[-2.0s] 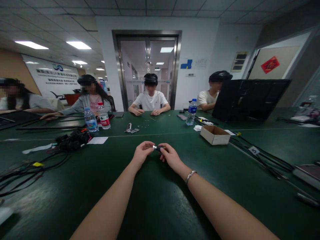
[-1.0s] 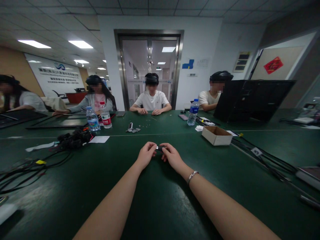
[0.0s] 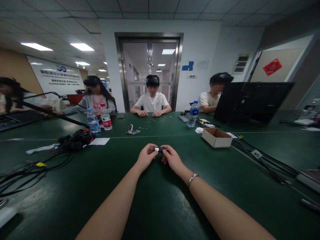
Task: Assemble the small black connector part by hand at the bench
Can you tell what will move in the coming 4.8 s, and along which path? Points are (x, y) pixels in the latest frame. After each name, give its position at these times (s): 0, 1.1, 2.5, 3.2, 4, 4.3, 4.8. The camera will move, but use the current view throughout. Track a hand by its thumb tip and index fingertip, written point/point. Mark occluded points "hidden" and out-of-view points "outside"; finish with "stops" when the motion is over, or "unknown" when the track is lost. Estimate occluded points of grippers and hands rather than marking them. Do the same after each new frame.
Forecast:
left hand: (159, 152)/(157, 149) (159, 149)/(158, 150) (158, 148)/(158, 152) (158, 149)/(157, 154) (157, 147)/(156, 157) stops

